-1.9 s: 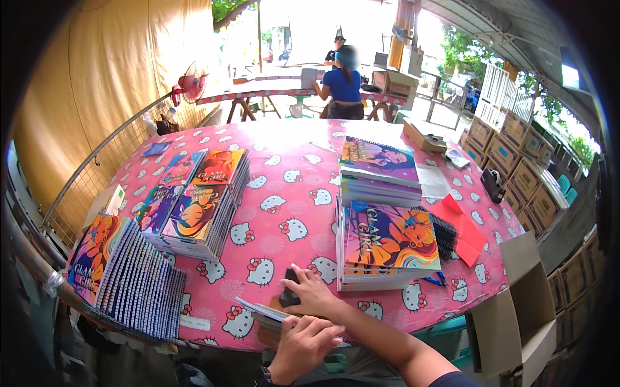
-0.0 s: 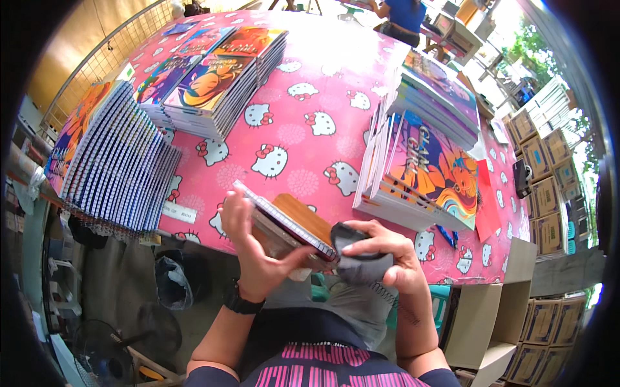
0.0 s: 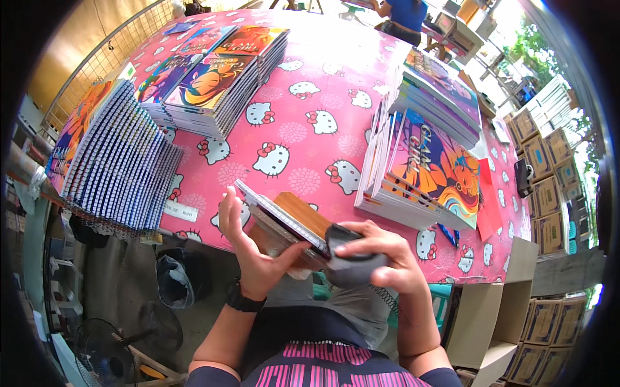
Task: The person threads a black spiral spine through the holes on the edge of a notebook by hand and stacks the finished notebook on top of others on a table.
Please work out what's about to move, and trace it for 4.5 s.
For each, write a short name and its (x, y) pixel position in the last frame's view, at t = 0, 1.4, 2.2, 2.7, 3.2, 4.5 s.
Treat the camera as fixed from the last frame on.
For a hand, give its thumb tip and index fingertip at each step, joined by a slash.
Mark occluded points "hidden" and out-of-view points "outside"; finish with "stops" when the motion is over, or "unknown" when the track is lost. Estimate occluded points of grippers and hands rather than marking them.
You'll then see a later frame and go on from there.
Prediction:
black curved rubber pad: (351, 258) (298, 208) (307, 187) stops
Glam Girl notebook: (285, 223) (296, 222) (300, 220) (323, 231) (332, 236) (74, 102)
black spiral coil: (373, 286) (299, 230) (302, 220) (340, 222) (343, 239) (106, 131)
slotted wooden stand: (289, 227) (295, 239) stops
left hand: (318, 253)/(263, 196) (256, 193)/(247, 169) (258, 192)/(251, 169) (326, 232)/(314, 211) (330, 242)/(319, 224) (32, 112)/(35, 105)
right hand: (363, 265)/(348, 240) (319, 217)/(301, 200) (296, 195)/(305, 176) (348, 236)/(361, 204) (337, 244)/(353, 217) (407, 215)/(418, 176)

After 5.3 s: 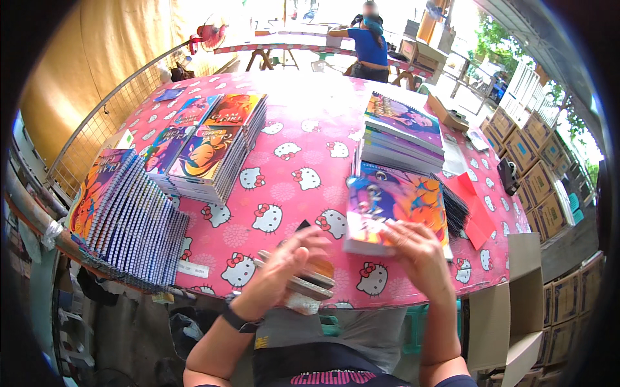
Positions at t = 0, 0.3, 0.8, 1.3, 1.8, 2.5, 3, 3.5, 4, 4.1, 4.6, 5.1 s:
Glam Girl notebook: (397, 213) (399, 196) (400, 187) (398, 188) (390, 174) (268, 238) (252, 255) (240, 232) (308, 260) (309, 282) (294, 274) (286, 288)
white punched cover sheet: hidden hidden hidden hidden (381, 206) (400, 203) (413, 200) (401, 198) (325, 259) (313, 279) (296, 271) (290, 282)
left hand: (304, 249)/(318, 232) (347, 231)/(347, 216) (320, 228)/(337, 216) (328, 236)/(342, 227) (312, 221)/(342, 220) (223, 257)/(224, 245) (219, 268)/(210, 248) (201, 264)/(200, 241) (258, 252)/(251, 231) (261, 262)/(256, 244) (254, 258)/(250, 245) (231, 286)/(220, 266)
right hand: (387, 253)/(383, 230) (387, 224)/(382, 207) (397, 211)/(396, 197) (395, 215)/(398, 208) (400, 218)/(403, 208) (439, 212)/(445, 206) (452, 211)/(458, 201) (438, 229)/(442, 224) (354, 293)/(359, 279) (354, 298)/(358, 286) (344, 301)/(340, 285) (336, 296)/(335, 283)

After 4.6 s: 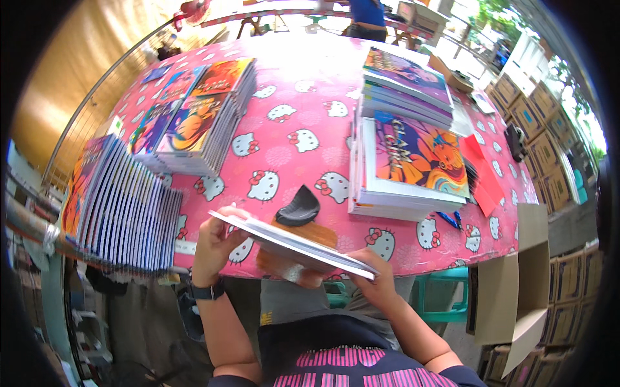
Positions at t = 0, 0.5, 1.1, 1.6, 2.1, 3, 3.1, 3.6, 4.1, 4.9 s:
Glam Girl notebook: (294, 246) (284, 263) (258, 224) (291, 246) (291, 252) (283, 247) (284, 249) (294, 237) (289, 237) (275, 239)
white punched cover sheet: (295, 242) (288, 257) hidden hidden hidden hidden hidden hidden hidden hidden
black spiral coil: hidden hidden hidden hidden hidden (487, 178) (493, 184) (399, 263) (381, 258) (358, 258)
left hand: (248, 232)/(243, 218) (218, 270)/(206, 248) (217, 224)/(204, 208) (242, 239)/(237, 210) (233, 225)/(244, 236) (217, 223)/(232, 221) (222, 223)/(235, 217) (363, 273)/(340, 222) (350, 258)/(347, 234) (339, 258)/(344, 255)
right hand: (350, 272)/(344, 256) (341, 267)/(339, 254) (336, 263)/(337, 246) (338, 270)/(345, 231) (414, 251)/(409, 235) (489, 169)/(489, 156) (501, 179)/(499, 161) (395, 264)/(387, 244) (370, 259)/(367, 245) (365, 267)/(356, 250)

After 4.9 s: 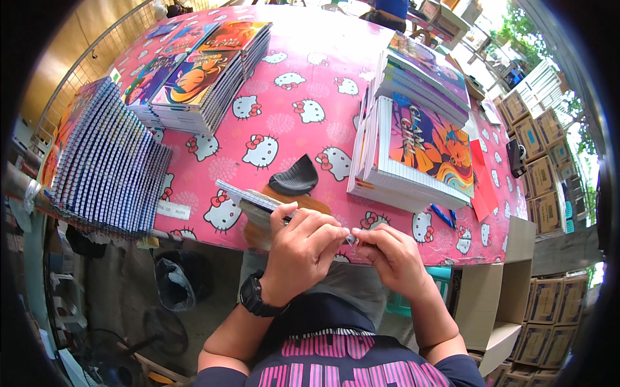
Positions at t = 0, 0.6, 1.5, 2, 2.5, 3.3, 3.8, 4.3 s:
black curved rubber pad: (294, 177) (294, 177) (295, 183) (372, 226) (374, 242) (346, 214) (338, 209) (313, 196)
Glam Girl notebook: (271, 208) (275, 203) (274, 210) (276, 208) (284, 219) stops
black spiral coil: (356, 240) (365, 240) (377, 250) (383, 255) (375, 264) (342, 251) (333, 240) (327, 232)
left hand: (338, 238)/(343, 234) (346, 239)/(347, 230) (353, 248)/(349, 237) (352, 249)/(349, 236) (322, 246)/(319, 214) (303, 242)/(308, 201) (274, 214)/(225, 169) (246, 201)/(226, 174)
right hand: (363, 251)/(357, 231) (361, 249)/(355, 222) (295, 203)/(300, 173) (402, 228)/(363, 213) (397, 256)/(356, 233) (351, 246)/(340, 221) (343, 232)/(330, 208) (322, 216)/(311, 192)

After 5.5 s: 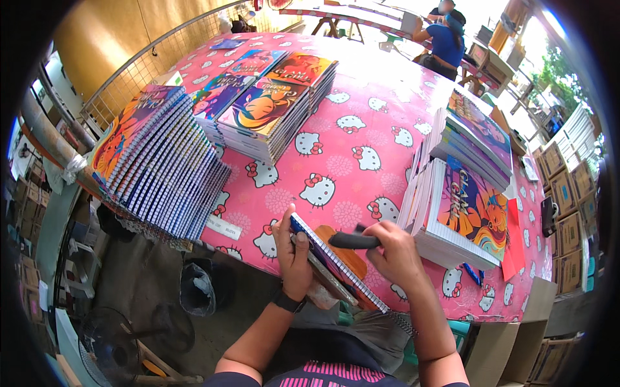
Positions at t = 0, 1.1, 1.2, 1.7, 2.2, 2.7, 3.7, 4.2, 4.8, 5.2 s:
black curved rubber pad: (354, 239) (347, 217) stops
Glam Girl notebook: (331, 263) (341, 262) (342, 263) (366, 236) (359, 237) (284, 206) (130, 143) (130, 138) (130, 144) (128, 145)
black spiral coil: (340, 263) (350, 262) (352, 263) (387, 233) (396, 246) (384, 187) (159, 158) (158, 153) stops
left hand: (304, 233)/(290, 207) (313, 225)/(313, 207) (313, 226)/(315, 208) (363, 229)/(356, 215) (350, 225)/(325, 200) (237, 216)/(137, 159) (78, 167)/(96, 158) (83, 163)/(103, 158) (83, 176)/(99, 155) (83, 173)/(101, 153)
right hand: (368, 260)/(364, 243) (363, 234)/(358, 211) (360, 238)/(356, 212) (371, 238)/(385, 222) (380, 248)/(393, 233) (376, 233)/(382, 204) (185, 82)/(187, 95) (187, 82)/(188, 97) (184, 87)/(188, 95) (111, 167)/(113, 125)

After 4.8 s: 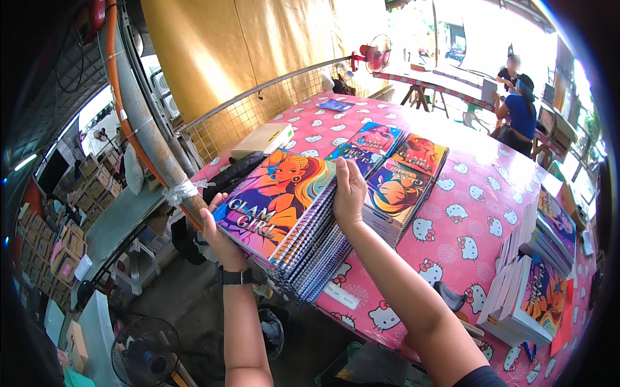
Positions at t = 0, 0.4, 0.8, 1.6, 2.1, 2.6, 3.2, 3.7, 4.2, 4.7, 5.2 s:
Glam Girl notebook: (543, 295) (543, 295) (543, 295) (543, 295) (543, 295) (543, 295) (541, 294) (485, 310) (462, 319) (456, 328) (421, 324)
black spiral coil: (302, 220) (305, 219) (307, 218) (299, 223) (296, 209) hidden hidden hidden hidden hidden hidden
left hand: (200, 209)/(222, 194) (202, 207)/(225, 193) (199, 216)/(227, 203) (205, 213)/(219, 196) (203, 207)/(218, 196) (197, 208)/(195, 195) (486, 326)/(495, 321) (437, 327)/(447, 299) (442, 318)/(452, 307) (436, 315)/(440, 303) (405, 285)/(404, 275)
right hand: (338, 160)/(334, 166) (266, 226)/(279, 186) (344, 157)/(338, 175) (330, 164)/(325, 160) (358, 176)/(361, 159) (519, 304)/(526, 288) (530, 313)/(537, 294) (501, 344)/(516, 325) (471, 345)/(474, 334) (460, 351)/(460, 345) (443, 378)/(470, 347)

